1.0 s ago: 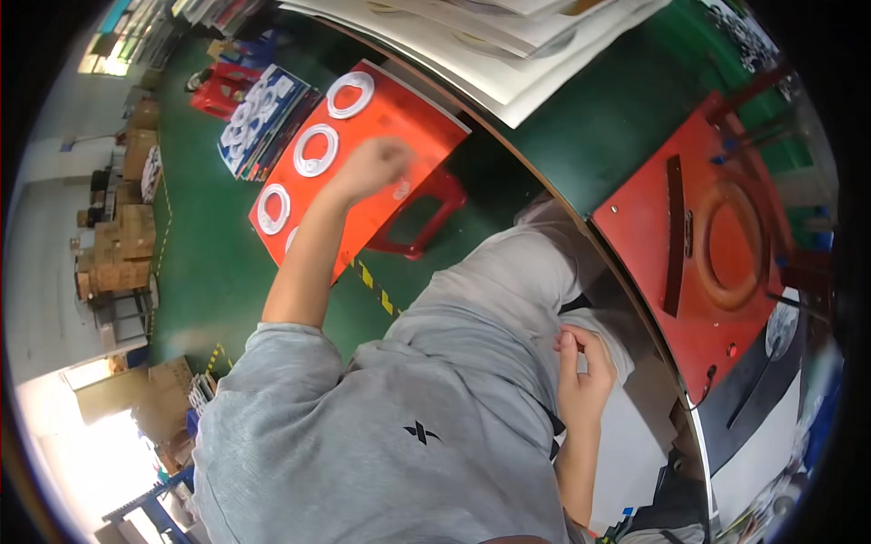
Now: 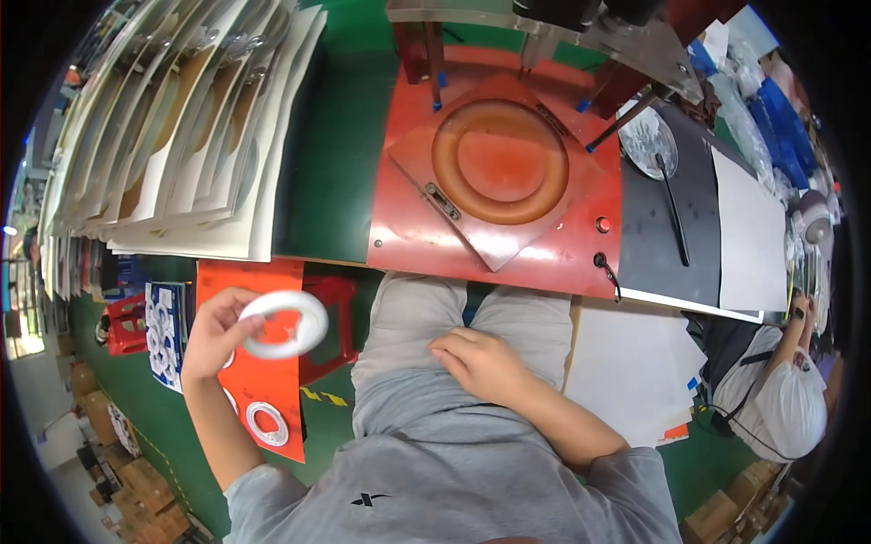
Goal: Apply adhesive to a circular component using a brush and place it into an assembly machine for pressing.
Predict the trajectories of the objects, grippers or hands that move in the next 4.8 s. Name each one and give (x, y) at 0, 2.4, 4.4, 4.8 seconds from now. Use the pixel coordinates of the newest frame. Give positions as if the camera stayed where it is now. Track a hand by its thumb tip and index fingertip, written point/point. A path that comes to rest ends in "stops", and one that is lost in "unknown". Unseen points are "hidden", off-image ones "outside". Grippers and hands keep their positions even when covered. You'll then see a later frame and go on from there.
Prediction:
white plastic ring plate: (283, 325) (506, 157) stops
translucent toothed ring with grey band: hidden (261, 362) (516, 256) (505, 254)
black adhesive brush: (674, 211) (674, 211) (659, 193) (670, 162)
left hand: (256, 317)/(258, 299) (243, 353)/(249, 319) (447, 273)/(454, 230) (437, 266)/(442, 225)
right hand: (440, 353)/(438, 349) (339, 398)/(339, 387) (668, 223)/(677, 220) (686, 186)/(689, 183)

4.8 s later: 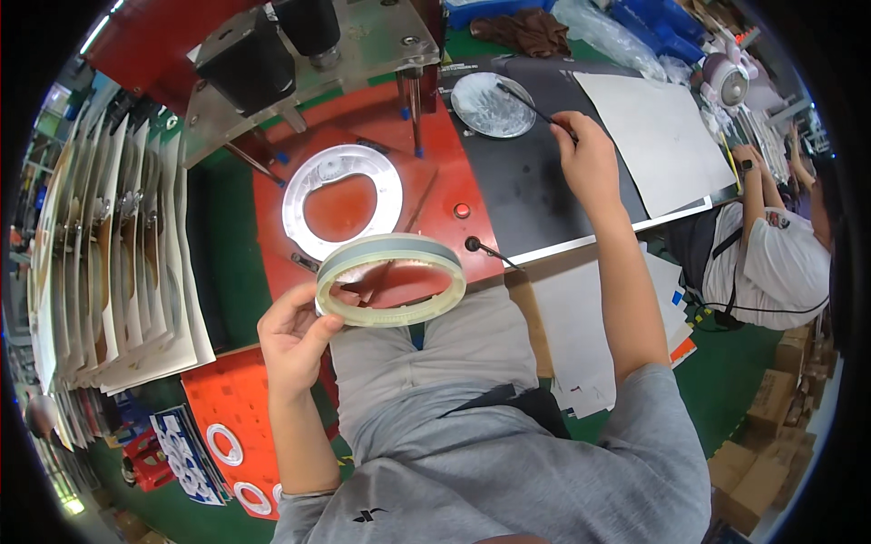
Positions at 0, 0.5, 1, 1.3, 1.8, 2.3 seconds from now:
translucent toothed ring with grey band: (391, 280) (389, 325) (416, 351) (412, 375) (408, 376) (382, 361)
black adhesive brush: (535, 110) (546, 124) (502, 232) (413, 281) (500, 347) (552, 121)
left hand: (336, 317)/(327, 281) (324, 330)/(319, 304) (312, 340)/(315, 304) (307, 344)/(301, 321) (353, 384)/(355, 364) (297, 371)/(302, 347)
right hand: (556, 125)/(558, 120) (572, 141)/(571, 129) (567, 257)/(545, 229) (517, 276)/(481, 264) (617, 341)/(587, 313) (584, 153)/(577, 138)

